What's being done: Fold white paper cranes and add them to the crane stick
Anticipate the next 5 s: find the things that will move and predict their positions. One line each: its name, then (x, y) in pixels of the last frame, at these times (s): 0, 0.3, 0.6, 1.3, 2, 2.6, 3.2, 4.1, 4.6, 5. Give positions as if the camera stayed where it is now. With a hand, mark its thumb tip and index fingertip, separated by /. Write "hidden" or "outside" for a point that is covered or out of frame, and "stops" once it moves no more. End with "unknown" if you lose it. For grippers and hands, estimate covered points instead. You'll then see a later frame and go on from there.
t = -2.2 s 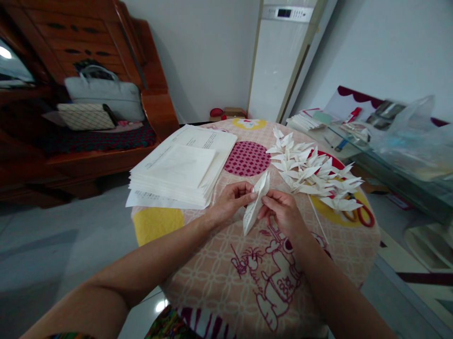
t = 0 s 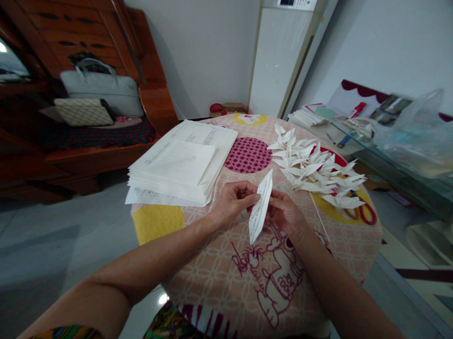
left hand: (265, 197)/(259, 198) (263, 196)/(257, 197) (265, 198)/(255, 203) (263, 199)/(254, 200) (261, 197)/(253, 199) (260, 194)/(253, 183) (256, 203)/(259, 198) (247, 211)/(258, 208) (251, 211)/(258, 210) (251, 208)/(255, 211)
right hand: (266, 198)/(260, 198) (263, 198)/(264, 201) (260, 196)/(267, 205) (262, 195)/(262, 204) (260, 198)/(262, 207) (262, 194)/(263, 203) (260, 200)/(261, 200) (265, 211)/(256, 212) (264, 213)/(257, 214) (262, 212)/(258, 216)

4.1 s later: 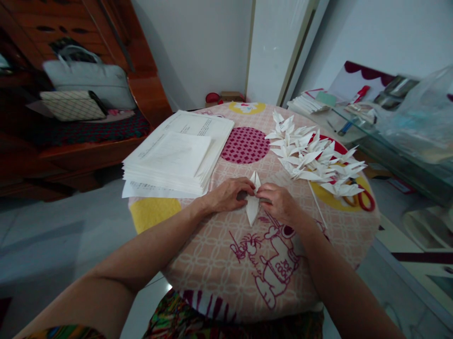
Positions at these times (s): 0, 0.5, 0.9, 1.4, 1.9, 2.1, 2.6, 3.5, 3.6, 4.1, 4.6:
left hand: (245, 201)/(255, 198) (248, 201)/(256, 200) (249, 199)/(253, 201) (249, 194)/(250, 197) (248, 190)/(246, 194) (248, 189)/(246, 194) (248, 189)/(246, 193) (252, 193)/(259, 194) (253, 192)/(259, 195) (253, 195)/(259, 194) (250, 194)/(258, 180)
right hand: (263, 201)/(254, 202) (262, 203)/(255, 204) (259, 202)/(255, 206) (260, 197)/(261, 204) (259, 193)/(259, 200) (259, 193)/(258, 198) (260, 193)/(259, 200) (260, 193)/(260, 196) (260, 193)/(259, 196) (259, 197)/(256, 194) (258, 196)/(258, 189)

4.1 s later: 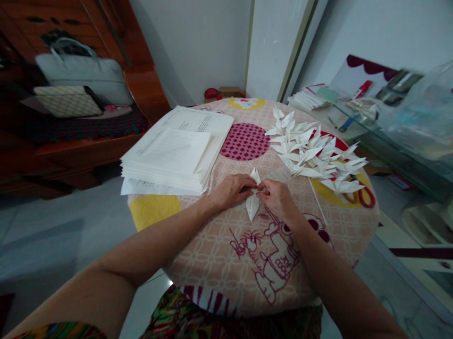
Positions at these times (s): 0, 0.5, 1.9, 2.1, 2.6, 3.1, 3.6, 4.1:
partly folded white paper crane: (253, 195) (254, 194) (254, 190) (254, 190) (253, 189) (254, 186) stops
left hand: (252, 192)/(259, 191) (249, 191)/(258, 177) (249, 186)/(250, 187) (250, 185)/(249, 185) (250, 183)/(249, 184) (249, 183)/(251, 177) stops
right hand: (259, 194)/(256, 191) (258, 193)/(258, 186) (258, 188)/(259, 193) (259, 186)/(258, 190) (257, 186)/(257, 186) (256, 184)/(257, 188) stops

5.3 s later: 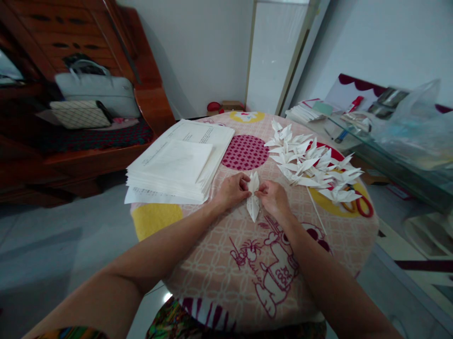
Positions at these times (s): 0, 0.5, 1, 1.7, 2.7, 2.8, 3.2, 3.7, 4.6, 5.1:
partly folded white paper crane: (253, 196) (254, 196) (253, 196) (253, 195) (253, 195) (253, 195) (255, 193) (266, 179) (252, 177) (251, 173)
left hand: (248, 194)/(249, 183) (249, 195)/(249, 192) (249, 197)/(249, 197) (249, 191)/(245, 194) (248, 192)/(247, 183) (249, 192)/(247, 184) (253, 195)/(254, 184) (261, 190)/(261, 184) (254, 184)/(255, 180) (249, 181)/(250, 189)
right hand: (257, 192)/(258, 192) (256, 193)/(257, 191) (257, 198)/(256, 200) (256, 192)/(257, 197) (256, 194)/(257, 183) (256, 193)/(258, 181) (257, 193)/(258, 187) (265, 181)/(264, 187) (260, 186)/(260, 196) (254, 192)/(251, 200)

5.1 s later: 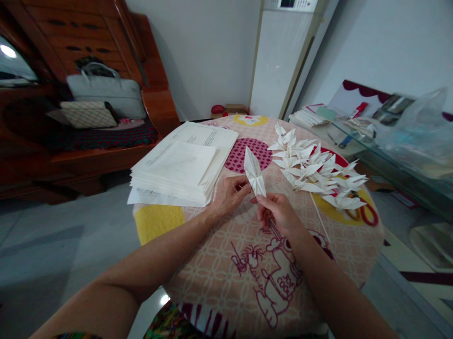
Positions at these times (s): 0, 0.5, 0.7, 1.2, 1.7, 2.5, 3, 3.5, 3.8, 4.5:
partly folded white paper crane: (255, 177) (261, 188) (261, 188) (262, 192) (262, 195) (261, 197) (261, 189) (260, 189) (261, 190) (256, 187)
left hand: (253, 185)/(253, 193) (255, 197)/(256, 202) (256, 197)/(256, 202) (259, 191)/(259, 195) (257, 193)/(257, 198) (257, 195)/(255, 200) (261, 190)/(256, 198) (262, 193)/(261, 198) (262, 192)/(263, 197) (260, 187)/(259, 193)
right hand: (257, 196)/(253, 205) (261, 194)/(264, 207) (260, 195)/(266, 208) (261, 196)/(271, 212) (260, 196)/(265, 211) (259, 197)/(268, 214) (260, 191)/(267, 208) (259, 191)/(265, 206) (259, 191)/(267, 204) (267, 185)/(267, 196)

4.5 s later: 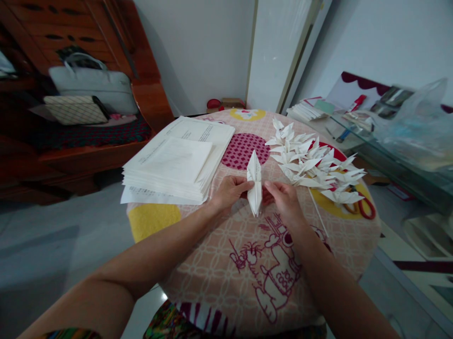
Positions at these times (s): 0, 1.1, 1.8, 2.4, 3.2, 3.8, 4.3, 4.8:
partly folded white paper crane: (254, 184) (254, 189) (255, 186) (260, 181) (259, 183) (257, 188) (257, 190) (255, 201)
right hand: (264, 181)/(265, 192) (258, 190)/(259, 194) (258, 189)/(260, 192) (262, 184)/(260, 184) (261, 184)/(259, 183) (257, 190)/(259, 192) (260, 191)/(259, 188) (261, 193)/(261, 188)

